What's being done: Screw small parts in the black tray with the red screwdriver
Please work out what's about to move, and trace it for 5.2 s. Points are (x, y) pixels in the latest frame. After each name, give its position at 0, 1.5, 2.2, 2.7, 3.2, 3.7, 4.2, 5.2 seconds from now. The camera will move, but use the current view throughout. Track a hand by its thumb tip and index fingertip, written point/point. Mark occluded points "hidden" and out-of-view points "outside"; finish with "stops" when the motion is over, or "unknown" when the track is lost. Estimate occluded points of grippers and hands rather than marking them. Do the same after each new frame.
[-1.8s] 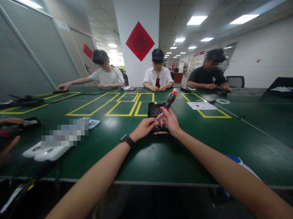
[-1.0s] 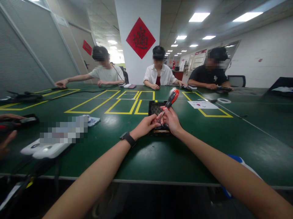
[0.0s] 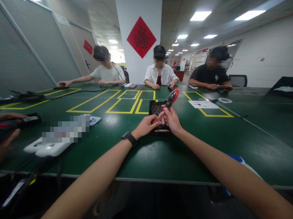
left hand: (161, 123)/(159, 124) (154, 115)/(152, 112) (150, 120)/(152, 114) (162, 125)/(158, 123) (162, 125)/(159, 123) (161, 123)/(160, 123) (160, 123)/(160, 124) (162, 126)/(158, 124)

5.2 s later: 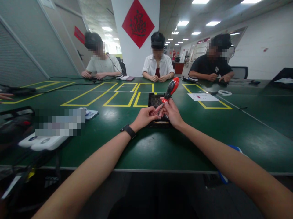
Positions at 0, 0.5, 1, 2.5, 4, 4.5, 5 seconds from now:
red and black screwdriver: (168, 95) (168, 95) (168, 95) (171, 96) (171, 95) (179, 95) (174, 102)
left hand: (162, 118)/(157, 116) (161, 117)/(157, 116) (160, 115)/(158, 116) (160, 117)/(157, 117) (159, 115)/(158, 116) (149, 107)/(150, 106) (148, 108)/(148, 107)
right hand: (166, 102)/(161, 100) (165, 102)/(161, 99) (166, 102)/(162, 99) (167, 101)/(162, 101) (168, 101)/(164, 100) (174, 97)/(175, 94) (171, 103)/(169, 101)

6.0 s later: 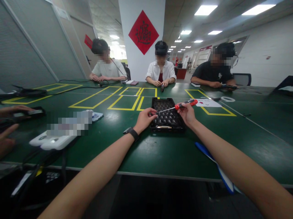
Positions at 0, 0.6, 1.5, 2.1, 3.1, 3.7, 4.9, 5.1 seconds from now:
red and black screwdriver: (179, 106) (180, 106) (178, 102) (189, 101) (188, 100) (189, 100) (195, 99) (190, 101)
left hand: (157, 116)/(157, 112) (157, 116)/(158, 113) (156, 117)/(159, 113) (163, 116)/(165, 121) (164, 116)/(167, 123) (165, 117)/(169, 123) (154, 108)/(158, 108) (152, 112)/(156, 108)
right hand: (183, 105)/(180, 105) (183, 104)/(180, 105) (172, 106)/(170, 102) (185, 105)/(180, 104) (186, 102)/(180, 103) (186, 103)/(181, 104) (189, 98)/(188, 100) (185, 100)/(183, 103)

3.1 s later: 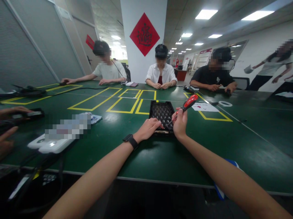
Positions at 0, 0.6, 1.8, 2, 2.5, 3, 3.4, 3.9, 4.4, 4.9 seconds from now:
red and black screwdriver: (185, 107) (185, 108) (192, 106) (186, 107) (179, 109) (176, 104) (181, 105) (181, 106) (180, 106) (178, 106)
left hand: (160, 122)/(164, 129) (162, 124)/(166, 128) (152, 113)/(156, 112) (150, 116)/(154, 112) (149, 112)/(153, 112) (168, 125)/(167, 124) (167, 122)/(167, 122) (166, 122)/(168, 122) (165, 123)/(167, 123) (168, 126)/(166, 126)
right hand: (182, 110)/(177, 110) (183, 111)/(178, 110) (186, 105)/(185, 106) (182, 106)/(180, 109) (177, 106)/(175, 108) (174, 107)/(170, 106) (177, 110)/(174, 108) (178, 111)/(175, 109) (178, 111)/(174, 109) (175, 111)/(173, 109)

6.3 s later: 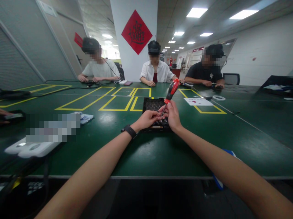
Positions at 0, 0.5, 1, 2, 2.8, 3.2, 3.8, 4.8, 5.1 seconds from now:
right hand: (170, 103)/(165, 102) (168, 103)/(166, 101) (168, 104)/(160, 103) (162, 107)/(164, 107) (163, 106)/(161, 104) (162, 107)/(162, 105) (163, 106)/(161, 105) stops

